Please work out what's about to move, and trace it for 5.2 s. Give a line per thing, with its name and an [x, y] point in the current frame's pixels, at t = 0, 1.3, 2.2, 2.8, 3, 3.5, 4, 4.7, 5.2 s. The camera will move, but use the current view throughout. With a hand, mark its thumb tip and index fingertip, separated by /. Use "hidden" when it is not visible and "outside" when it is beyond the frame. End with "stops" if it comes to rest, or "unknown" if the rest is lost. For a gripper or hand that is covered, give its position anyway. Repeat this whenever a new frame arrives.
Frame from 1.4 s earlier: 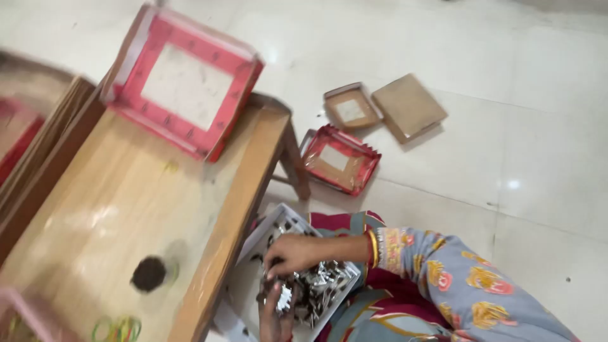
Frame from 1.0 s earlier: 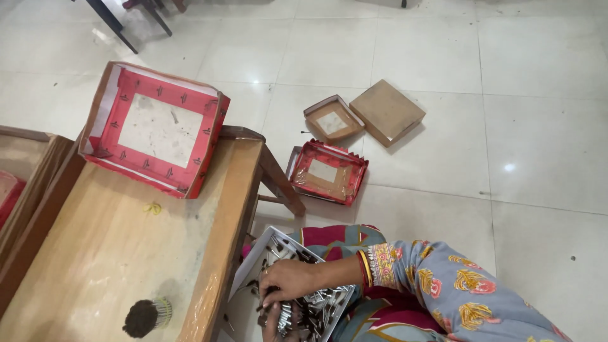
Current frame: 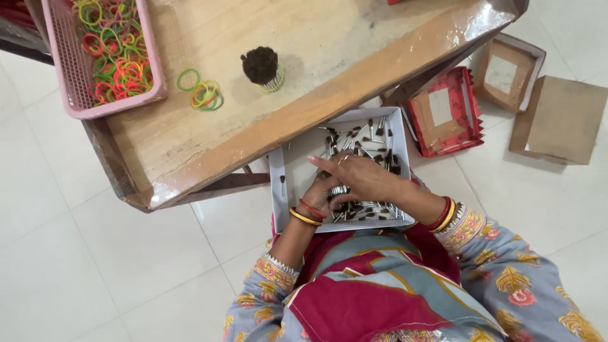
bundle of small metal-stemmed brushes: [338, 186] [329, 171] [341, 184] [339, 176] [324, 165] [332, 168] [340, 174] [342, 179] [341, 181]
left hand: [345, 179]/[349, 155] [325, 156]/[333, 154] [346, 174]/[346, 147] [345, 177]/[345, 145] [343, 171]/[328, 133] [351, 173]/[305, 131] [351, 177]/[316, 137] [349, 174]/[351, 149] [348, 174]/[347, 150]
right hand: [335, 211]/[315, 156] [347, 168]/[343, 158] [342, 203]/[315, 156] [338, 198]/[313, 156] [336, 196]/[322, 155] [344, 172]/[333, 166] [347, 170]/[339, 161] [339, 200]/[321, 148] [337, 204]/[317, 144]

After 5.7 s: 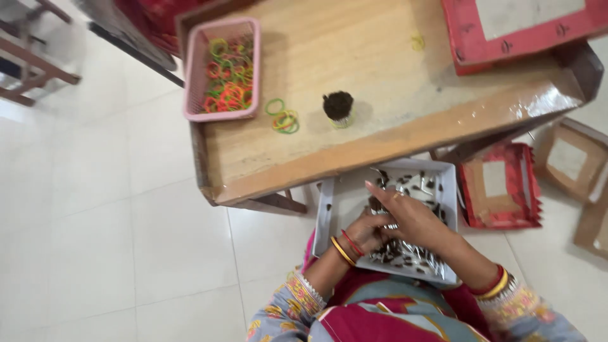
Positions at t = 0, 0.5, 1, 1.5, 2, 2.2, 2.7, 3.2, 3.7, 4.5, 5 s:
bundle of small metal-stemmed brushes: [385, 219] [382, 213] [384, 204] [382, 214] [408, 189] [404, 188] [408, 181] [402, 188] [399, 188] [381, 99] [416, 93]
green rubber band: [275, 106] [275, 106] [275, 106] [275, 106] [316, 125] [335, 133] [385, 155] [423, 186] [406, 187] hidden hidden
left hand: [392, 218]/[396, 197] [395, 212]/[395, 187] [403, 220]/[369, 173] [373, 192]/[390, 191] [297, 102]/[293, 100] [285, 90]/[285, 93] [387, 165]/[381, 149] [438, 214]/[432, 168] [440, 211]/[434, 166] [358, 100]/[355, 68] [432, 92]/[428, 81]
right hand: [383, 236]/[371, 182] [380, 231]/[360, 187] [369, 213]/[375, 200] [374, 208]/[379, 201] [407, 176]/[404, 181] [403, 174]/[400, 177] [418, 160]/[410, 164] [415, 165]/[400, 164] [413, 168]/[397, 166] [377, 105]/[383, 84] [476, 89]/[474, 69]

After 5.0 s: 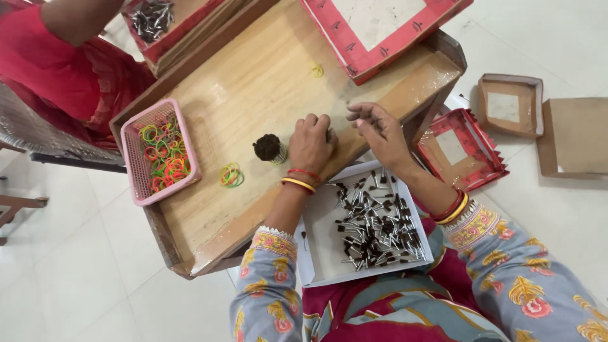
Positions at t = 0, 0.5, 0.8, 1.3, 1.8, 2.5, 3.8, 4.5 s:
bundle of small metal-stemmed brushes: [325, 136] [323, 159] [327, 168] [328, 172] [307, 155] [303, 138] stops
green rubber band: hidden [318, 153] [324, 162] [325, 166] [318, 158] [308, 147] stops
bunch of small metal-stemmed brushes: [378, 226] [378, 226] [378, 226] [378, 226] [378, 226] [365, 237] [370, 244] [377, 235]
left hand: [333, 132]/[325, 126] [315, 138]/[322, 141] [321, 147]/[325, 151] [322, 150]/[324, 153] [320, 144]/[309, 137] [305, 275]/[289, 244] [348, 281]/[351, 216] [368, 237]/[369, 225]
right hand: [360, 121]/[352, 107] [338, 145]/[333, 141] [340, 155]/[335, 154] [339, 159]/[337, 153] [337, 262]/[335, 251] [414, 224]/[407, 195] [404, 268]/[376, 210] [384, 231]/[376, 218]

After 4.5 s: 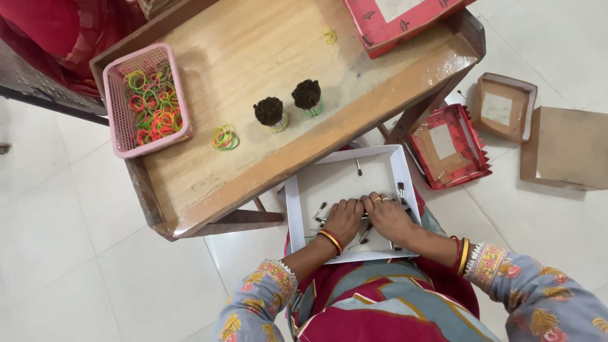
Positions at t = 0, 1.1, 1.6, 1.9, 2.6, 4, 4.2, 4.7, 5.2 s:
bunch of small metal-stemmed brushes: [366, 217] [354, 220] [351, 215] [363, 237] [350, 226] [346, 228] [347, 227] stops
left hand: [356, 217]/[359, 206] [348, 201]/[354, 199] [361, 222]/[365, 211] [389, 248]/[393, 241] [342, 201]/[361, 202] [351, 230]/[351, 222] [352, 220]/[358, 211] [358, 229]/[344, 197] [346, 209]/[354, 203]
right hand: [373, 213]/[367, 199] [352, 206]/[345, 195] [346, 232]/[332, 188] [353, 199]/[346, 177] [352, 220]/[341, 205] [345, 256]/[330, 203] [344, 250]/[334, 202] [345, 238]/[329, 210] [345, 242]/[330, 216]

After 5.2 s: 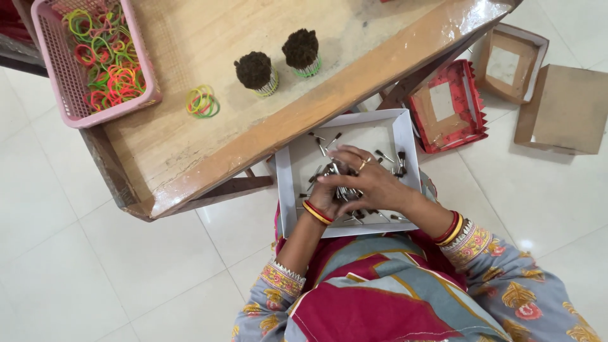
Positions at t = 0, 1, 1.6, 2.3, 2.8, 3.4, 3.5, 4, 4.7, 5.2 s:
left hand: [341, 167]/[349, 160] [342, 170]/[345, 163] [351, 186]/[341, 156] [355, 190]/[332, 150] [348, 176]/[354, 166] [356, 189]/[330, 150] [355, 187]/[323, 147] [350, 182]/[352, 170] [353, 187]/[341, 158] [351, 184]/[336, 153]
right hand: [341, 204]/[327, 177] [352, 183]/[344, 172] [348, 181]/[335, 170] [342, 192]/[332, 183] [357, 178]/[348, 169] [345, 193]/[334, 186] [343, 193]/[332, 182] [356, 177]/[349, 172] [349, 185]/[339, 182] [348, 189]/[335, 185]

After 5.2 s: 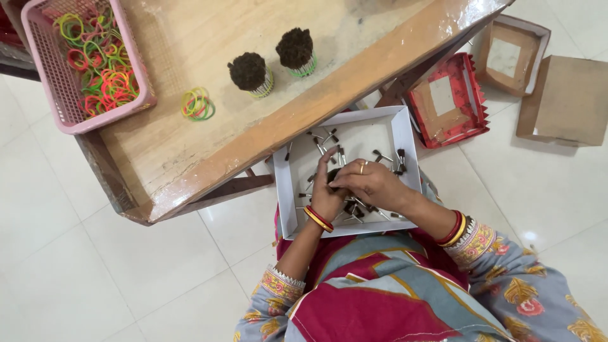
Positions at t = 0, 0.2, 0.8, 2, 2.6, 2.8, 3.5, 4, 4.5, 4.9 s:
bunch of small metal-stemmed brushes: [337, 180] [342, 187] [342, 185] [310, 183] [356, 181] [349, 181] [341, 187] [336, 188] [325, 198] [318, 192]
left hand: [350, 181]/[335, 150] [344, 171]/[346, 162] [353, 191]/[316, 147] [327, 185]/[318, 166] [361, 185]/[361, 179] [361, 186]/[364, 176] [351, 185]/[351, 165] [339, 178]/[341, 166] [333, 200]/[329, 184] [313, 195]/[318, 178]
right hand: [347, 186]/[334, 183] [355, 183]/[344, 173] [344, 190]/[333, 176] [339, 142]/[333, 133] [370, 153]/[357, 143] [355, 206]/[350, 157] [344, 210]/[324, 164] [347, 187]/[338, 170] [319, 151]/[310, 142] [348, 166]/[326, 159]

